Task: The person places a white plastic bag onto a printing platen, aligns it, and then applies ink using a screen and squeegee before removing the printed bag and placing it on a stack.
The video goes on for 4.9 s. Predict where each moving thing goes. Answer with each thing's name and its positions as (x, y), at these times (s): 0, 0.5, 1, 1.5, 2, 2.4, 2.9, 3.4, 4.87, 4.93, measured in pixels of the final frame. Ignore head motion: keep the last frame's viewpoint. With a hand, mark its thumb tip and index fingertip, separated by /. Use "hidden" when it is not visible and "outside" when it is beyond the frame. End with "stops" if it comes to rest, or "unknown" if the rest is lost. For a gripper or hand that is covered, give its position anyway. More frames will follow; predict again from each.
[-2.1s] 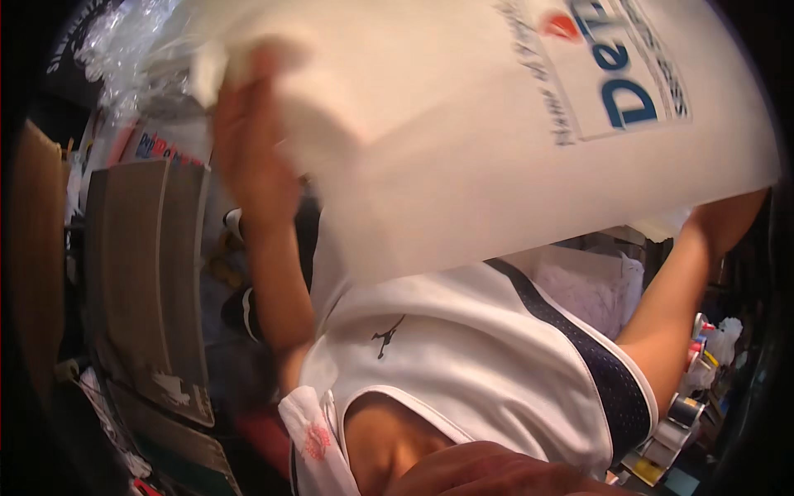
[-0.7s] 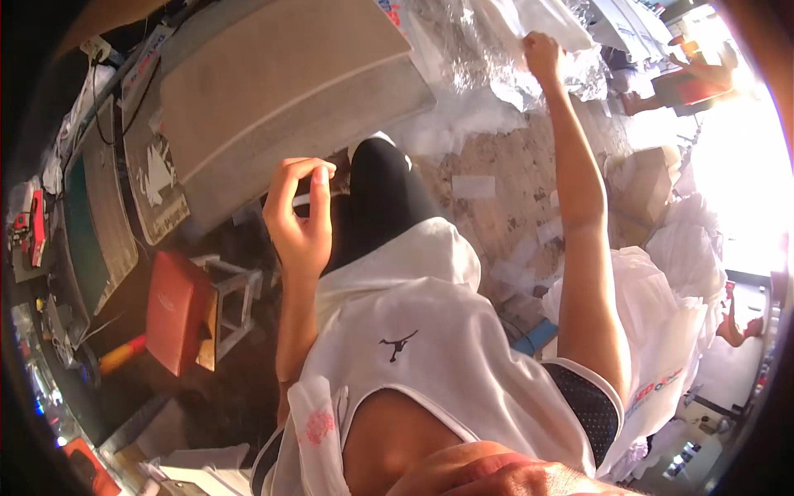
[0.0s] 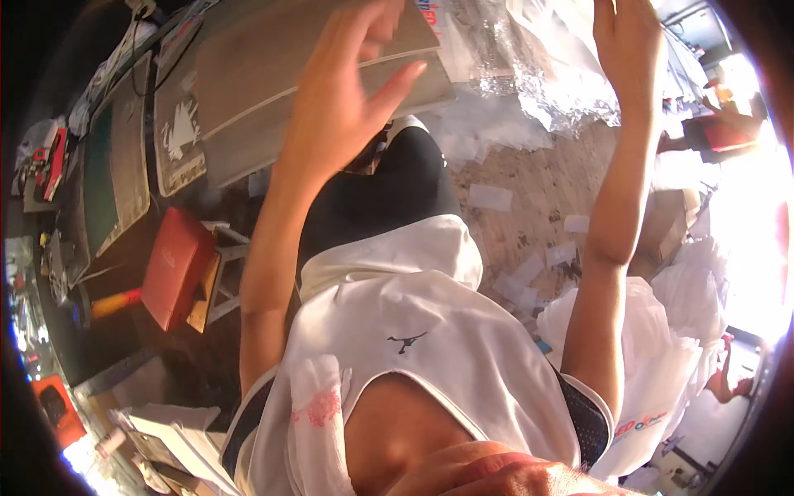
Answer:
white tote bag: (558, 31) (477, 33) (333, 144) (336, 91) (337, 56) (326, 67) (330, 76) (325, 59) (324, 66) (324, 66)
left hand: (413, 50)/(401, 18) outside (210, 76)/(213, 86) (223, 43)/(214, 50) (245, 24)/(235, 13) (331, 146)/(332, 92) (305, 145)/(310, 112) (304, 143)/(315, 110) (275, 140)/(285, 138) (277, 137)/(286, 136)

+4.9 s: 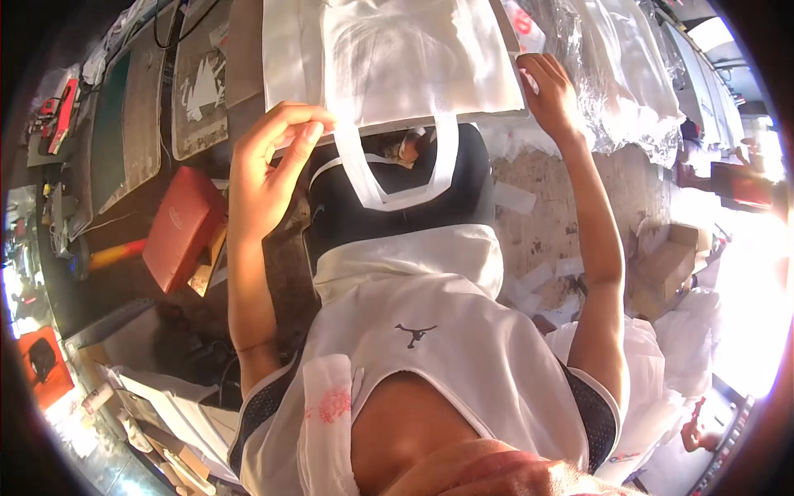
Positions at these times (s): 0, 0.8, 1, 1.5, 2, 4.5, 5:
logo transfer film: (522, 25) (550, 3) outside outside outside outside hidden
left hand: (319, 124)/(330, 122) (340, 89)/(354, 84) (305, 13)/(329, 13) outside (343, 37)/(340, 7) (288, 335)/(295, 279) unknown
right hand: (523, 71)/(522, 63) outside outside outside (432, 11)/outside unknown

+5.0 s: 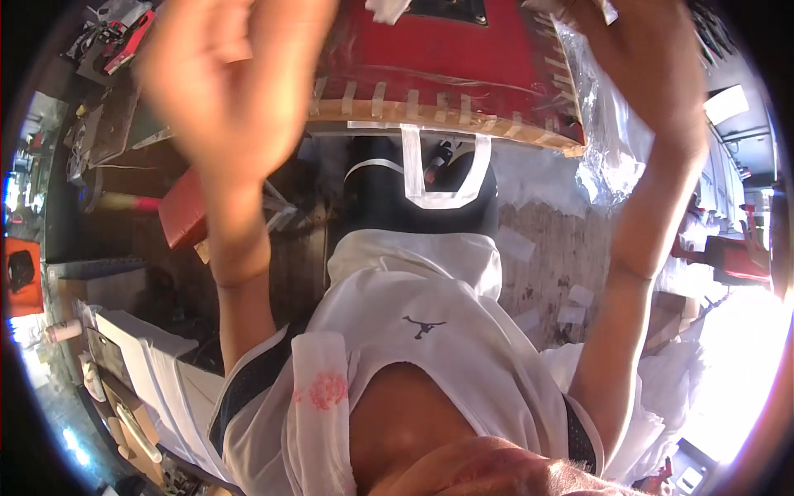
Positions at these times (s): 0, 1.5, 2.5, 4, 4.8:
red heat press lid with handle: (434, 56) (482, 50) (488, 49) (444, 43) (422, 92)
left hand: outside (436, 30)/(434, 25) (422, 16)/(422, 15) (430, 29)/(433, 27) (437, 22)/(435, 23)
right hand: outside (417, 45)/(432, 46) (399, 75)/(409, 58) (434, 81)/(441, 70) (543, 92)/(545, 76)

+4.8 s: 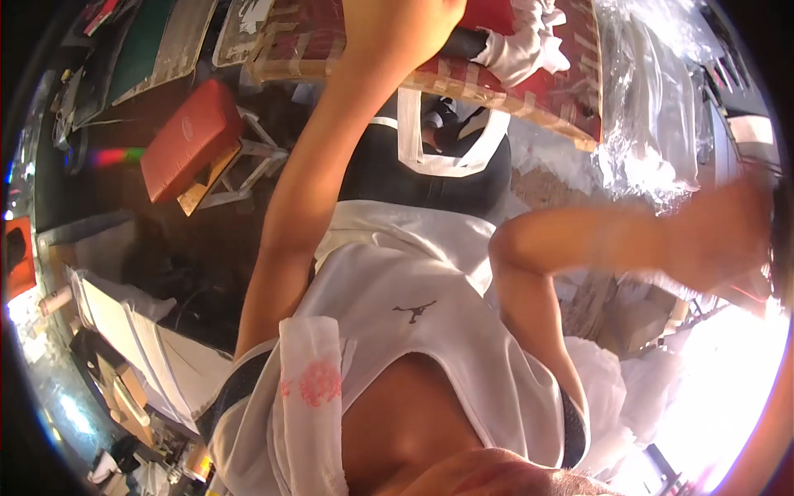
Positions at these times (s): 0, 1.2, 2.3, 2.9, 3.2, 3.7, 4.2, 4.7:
red heat press lid with handle: (440, 37) (438, 37) outside outside outside outside stops
left hand: outside outside outside (460, 53)/(473, 21) (462, 77)/(475, 27) (455, 79)/(471, 20) (450, 73)/(473, 19) (447, 73)/(469, 20)
right hand: (597, 71)/(602, 53) (626, 126)/(632, 102) (468, 37)/(471, 22) (484, 40)/(495, 31) (482, 41)/(497, 37) (478, 74)/(494, 33) (482, 70)/(490, 26) (484, 62)/(489, 27)

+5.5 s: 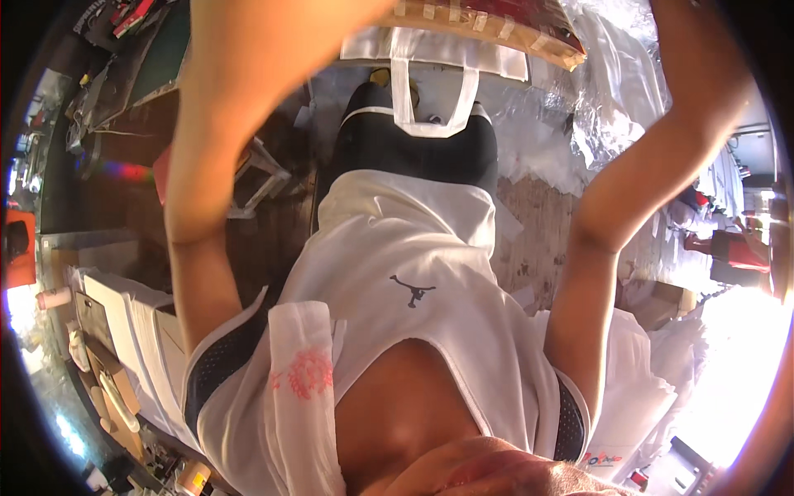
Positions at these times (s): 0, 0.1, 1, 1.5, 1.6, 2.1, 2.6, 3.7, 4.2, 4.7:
white tote bag: (437, 52) (437, 52) (435, 25) (428, 29) (428, 29) (431, 29) (428, 31) (426, 39) (427, 41) (422, 45)
logo transfer film: hidden hidden (450, 1) outside outside (437, 5) (438, 6) (441, 19) (436, 20) (399, 195)

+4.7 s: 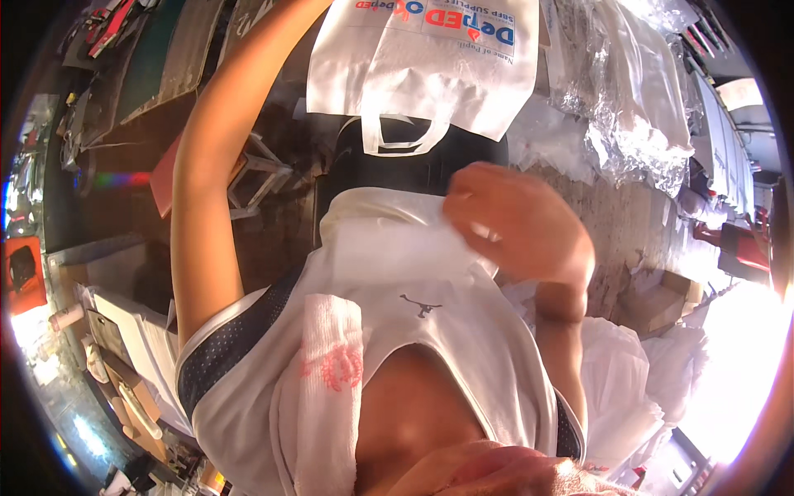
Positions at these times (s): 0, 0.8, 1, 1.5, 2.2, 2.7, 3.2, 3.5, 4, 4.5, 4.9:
white tote bag: (424, 43) (435, 48) (416, 53) (395, 76) (382, 52) (569, 113) (612, 414) (579, 434) (551, 453) (548, 450) (553, 444)
logo transfer film: (397, 252) (570, 187) (562, 169) hidden hidden hidden hidden hidden hidden hidden hidden
left hand: outside (314, 72)/(317, 69) (316, 100)/(318, 107) (256, 124)/(258, 116) (264, 122)/(274, 117) (343, 74)/(346, 46) (683, 314)/(676, 306) (649, 358)/(648, 345) (653, 383)/(659, 363) (547, 458)/(578, 452) (534, 460)/(556, 450)
right hand: (466, 233)/(454, 220) (565, 170)/(559, 163) (548, 161)/(541, 155) (588, 158)/(582, 153) outside (721, 299)/(740, 266) unknown

